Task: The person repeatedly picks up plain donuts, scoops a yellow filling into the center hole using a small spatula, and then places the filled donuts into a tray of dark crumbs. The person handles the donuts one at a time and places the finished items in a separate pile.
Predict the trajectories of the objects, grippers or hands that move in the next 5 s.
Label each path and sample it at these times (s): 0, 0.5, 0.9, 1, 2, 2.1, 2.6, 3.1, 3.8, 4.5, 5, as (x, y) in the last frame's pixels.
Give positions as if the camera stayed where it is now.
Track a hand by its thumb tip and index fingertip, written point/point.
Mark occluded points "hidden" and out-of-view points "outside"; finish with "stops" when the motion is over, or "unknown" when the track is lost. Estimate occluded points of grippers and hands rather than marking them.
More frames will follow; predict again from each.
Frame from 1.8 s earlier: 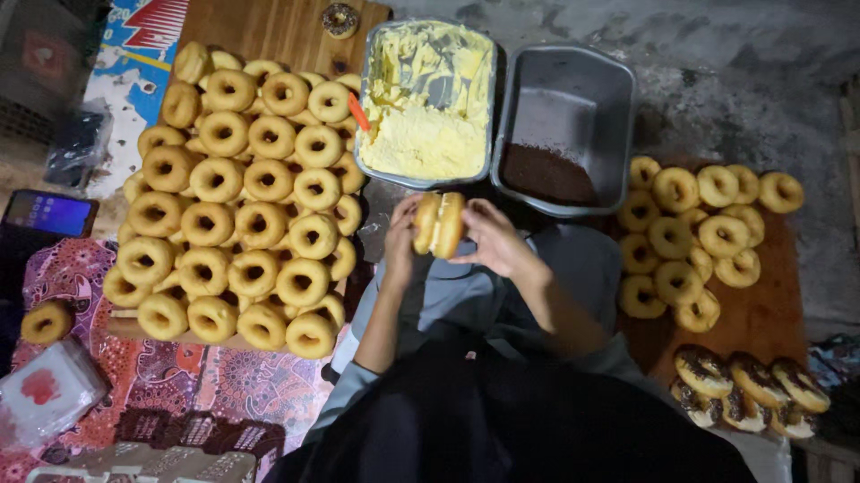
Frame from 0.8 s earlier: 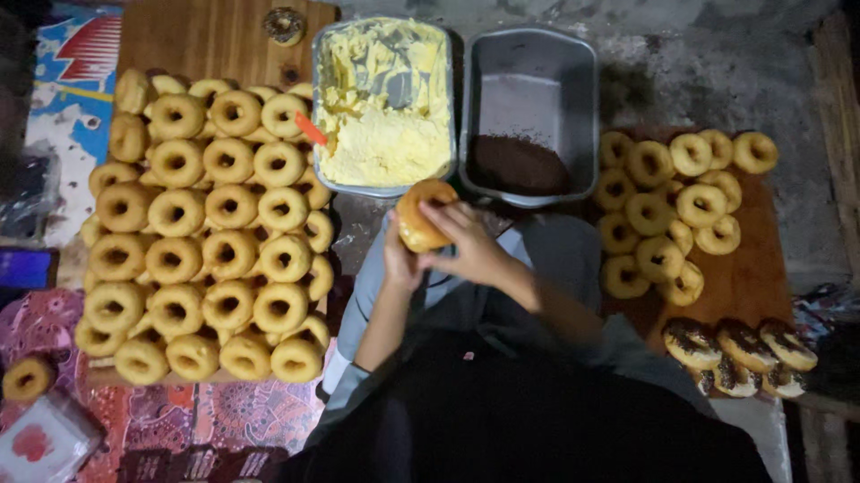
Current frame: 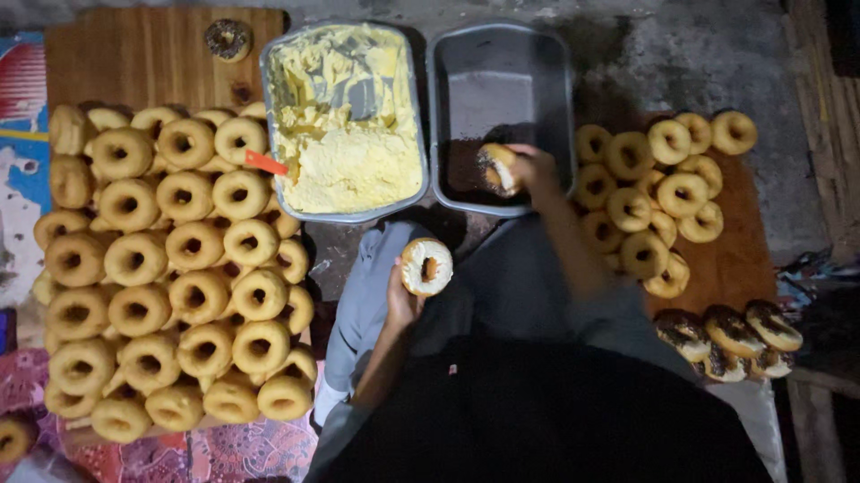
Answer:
ring donut: (499, 169) (636, 328) (650, 381) (654, 382) hidden hidden hidden hidden hidden (635, 371) (635, 371)
ring donut: (426, 267) (421, 262) (419, 262) (422, 261) (503, 149) (482, 169) (518, 179) (597, 216) (506, 175) (650, 328) (640, 335)
left hand: (395, 261)/(421, 249) (393, 258)/(419, 246) (394, 257)/(421, 248) (396, 257)/(423, 248) (405, 248)/(426, 240) (406, 245)/(428, 238) (402, 245)/(427, 238) (404, 247)/(427, 237) (414, 248)/(424, 238) (414, 253)/(425, 241) (416, 255)/(426, 243)
right hand: (513, 171)/(507, 156) (659, 347)/(654, 322) (670, 394)/(656, 370) (685, 390)/(670, 364) (500, 142)/(499, 135) (479, 157)/(481, 147) (551, 165)/(534, 160) (629, 215)/(625, 199) (512, 158)/(505, 156) (676, 347)/(686, 334) (661, 352)/(684, 348)

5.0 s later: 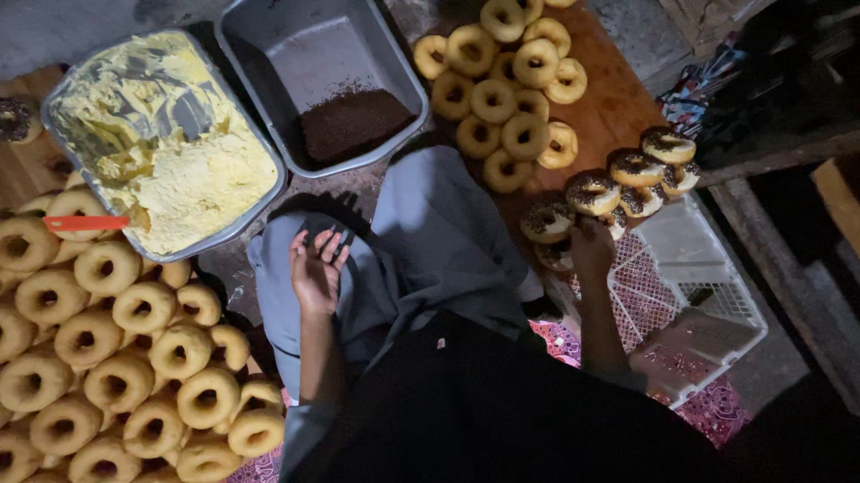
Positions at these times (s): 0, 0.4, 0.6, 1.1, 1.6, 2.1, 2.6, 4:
orange-handled spatula: (89, 223) (89, 223) (89, 223) (89, 223) (89, 223) (89, 223) (89, 223) (206, 125)
ring donut: (547, 221) (549, 216) (545, 219) (526, 220) stops
ring donut: (556, 145) (556, 145) (556, 145) (556, 145) (557, 149) (463, 173) (338, 204) (363, 212)
ring donut: (507, 169) (507, 169) (507, 169) (507, 169) (507, 169) (507, 151) (312, 254) (332, 231)
ring donut: (524, 136) (524, 136) (524, 136) (517, 105) (489, 94) stops
left hand: (297, 250)/(304, 234) (298, 250)/(305, 236) (298, 250)/(305, 235) (298, 249)/(302, 237) (299, 249)/(305, 236) (303, 246)/(311, 232) (278, 263)/(292, 240) (306, 240)/(326, 217)
right hand: (564, 228)/(582, 214) (526, 227)/(571, 196) (533, 211)/(576, 182) (517, 104)/(537, 97) (503, 150)/(519, 126) (515, 144)/(532, 123) (339, 238)/(336, 207) (197, 168)/(201, 164)

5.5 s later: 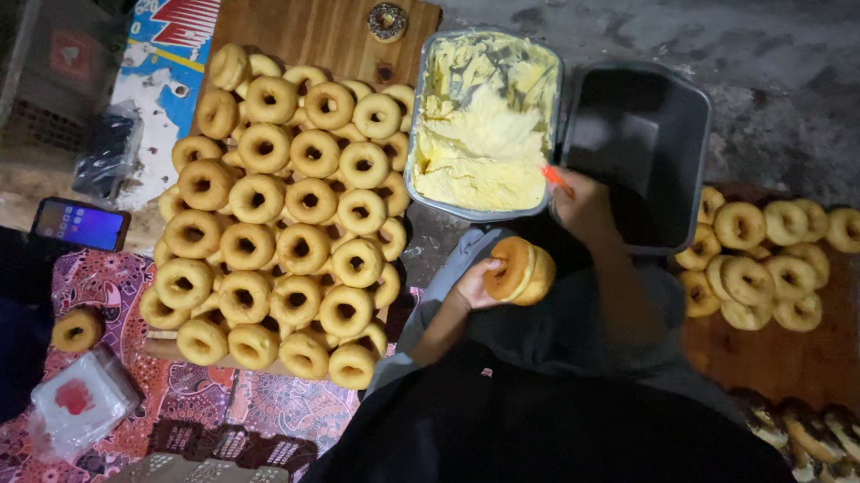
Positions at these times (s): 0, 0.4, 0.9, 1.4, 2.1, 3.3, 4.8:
orange-handled spatula: (550, 174) (502, 200) (515, 219) (523, 189) (487, 211) (410, 131) (410, 131)
ring donut: (536, 275) (532, 310) (532, 315) (530, 317) (530, 325) (447, 237) (441, 240)
ring donut: (509, 268) (505, 305) (503, 306) (502, 307) (504, 313) (424, 245) (428, 254)
left hand: (497, 262)/(523, 261) (500, 296)/(519, 294) (494, 298)/(521, 300) (496, 296)/(522, 298) (494, 304)/(524, 303) (405, 241)/(408, 232) (402, 238)/(433, 223)
right hand: (552, 187)/(546, 172) (507, 220)/(500, 194) (527, 236)/(507, 212) (522, 203)/(512, 184) (508, 232)/(489, 208) (451, 252)/(451, 227) (457, 253)/(446, 231)

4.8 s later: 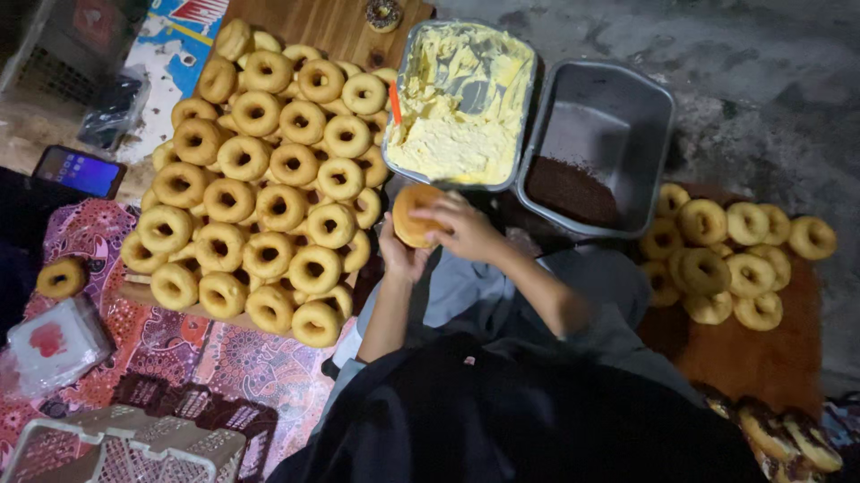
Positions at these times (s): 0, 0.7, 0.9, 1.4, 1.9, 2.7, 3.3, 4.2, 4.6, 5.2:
ring donut: (421, 212) (501, 231) (494, 238) (509, 216) (561, 208) (559, 181) (710, 311) (674, 364) stops
ring donut: (410, 229) (467, 226) (457, 226) (465, 246) (470, 246) (478, 255) (473, 252) (522, 297) (562, 187) (606, 226)
left hand: (385, 213)/(416, 200) (464, 237)/(466, 208) (443, 227)/(467, 209) (440, 231)/(469, 219) (441, 227)/(475, 220) (453, 239)/(477, 236) (450, 236)/(477, 231) (518, 257)/(534, 262) (472, 220)/(493, 222) (471, 224)/(492, 224)
right hand: (435, 225)/(425, 203) (505, 231)/(505, 207) (481, 251)/(494, 224) (481, 230)/(497, 200) (516, 236)/(530, 200) (556, 198)/(552, 187) (726, 340)/(725, 323) (577, 283)/(559, 271) (567, 181)/(569, 171) (642, 221)/(632, 213)

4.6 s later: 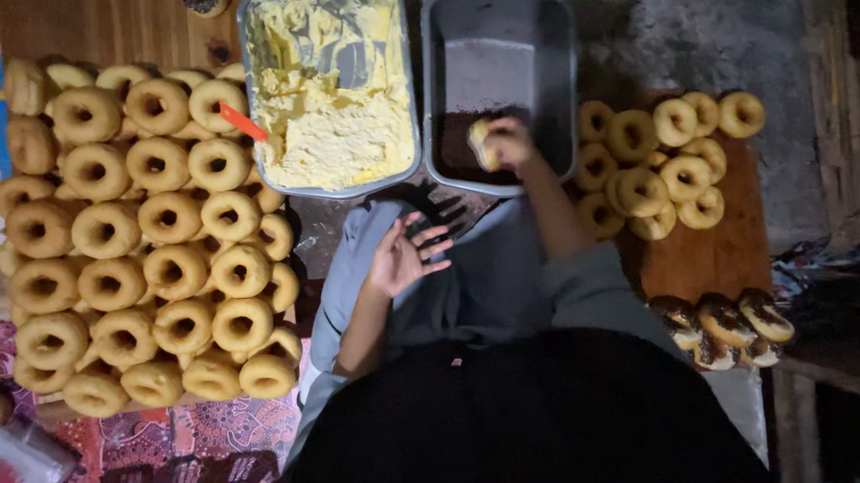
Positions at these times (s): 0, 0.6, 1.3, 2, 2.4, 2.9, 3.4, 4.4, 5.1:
ring donut: (486, 144) (541, 175) (627, 265) (630, 268) (632, 271) (618, 272) stops
ring donut: (642, 192) (642, 192) (642, 192) (642, 192) (642, 192) (642, 192) (641, 193) (342, 154) (319, 233)
ring donut: (653, 220) (653, 220) (653, 220) (653, 220) (653, 220) (653, 220) (671, 226) (329, 252) (326, 246)
left hand: (396, 223)/(420, 217) (396, 227)/(420, 218) (391, 232)/(416, 223) (394, 235)/(419, 226) (393, 235)/(417, 227) (391, 235)/(416, 225) (395, 234)/(418, 224) (290, 256)/(320, 236) (286, 239)/(319, 213)
right hand: (488, 139)/(488, 126) (574, 163)/(562, 157) (648, 270)/(659, 258) (609, 308)/(670, 280) (607, 299)/(678, 265) (612, 275)/(670, 242) (644, 192)/(670, 188) (349, 181)/(335, 165) (340, 241)/(321, 226)

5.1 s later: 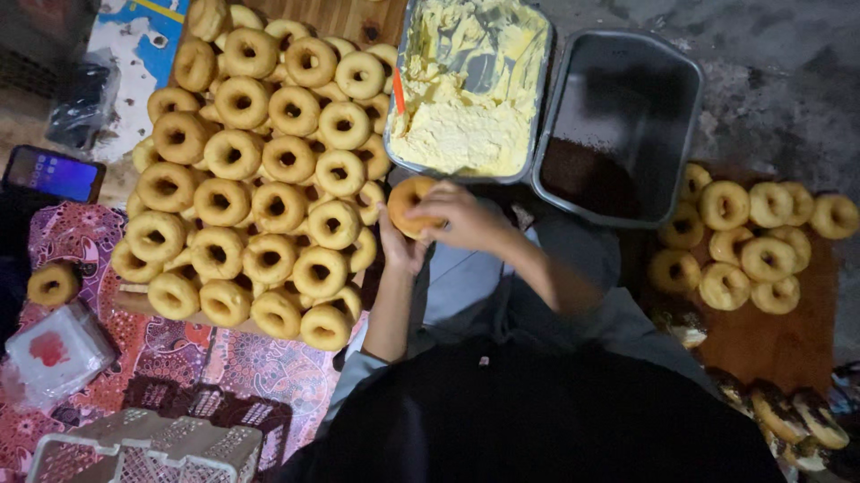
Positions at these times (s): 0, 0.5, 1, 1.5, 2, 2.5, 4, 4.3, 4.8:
ring donut: (417, 205) (491, 191) (562, 175) (625, 207) (744, 380) hidden (756, 388) stops
ring donut: (407, 223) (429, 212) (476, 228) (469, 232) (469, 230) (502, 245) (779, 342) (742, 353) (731, 352)
left hand: (377, 205)/(412, 190) (396, 202)/(432, 190) (441, 209)/(474, 207) (438, 217)/(469, 211) (436, 215)/(468, 208) (476, 231)/(505, 229) (472, 217)/(494, 216) (475, 223)/(496, 222) (474, 225)/(496, 222)
right hand: (432, 219)/(422, 199) (479, 229)/(473, 202) (559, 177)/(562, 157) (652, 211)/(641, 196) (756, 402)/(778, 392) (732, 347)/(735, 341) (787, 362)/(795, 345) (752, 360)/(760, 355) (760, 337)/(780, 336)

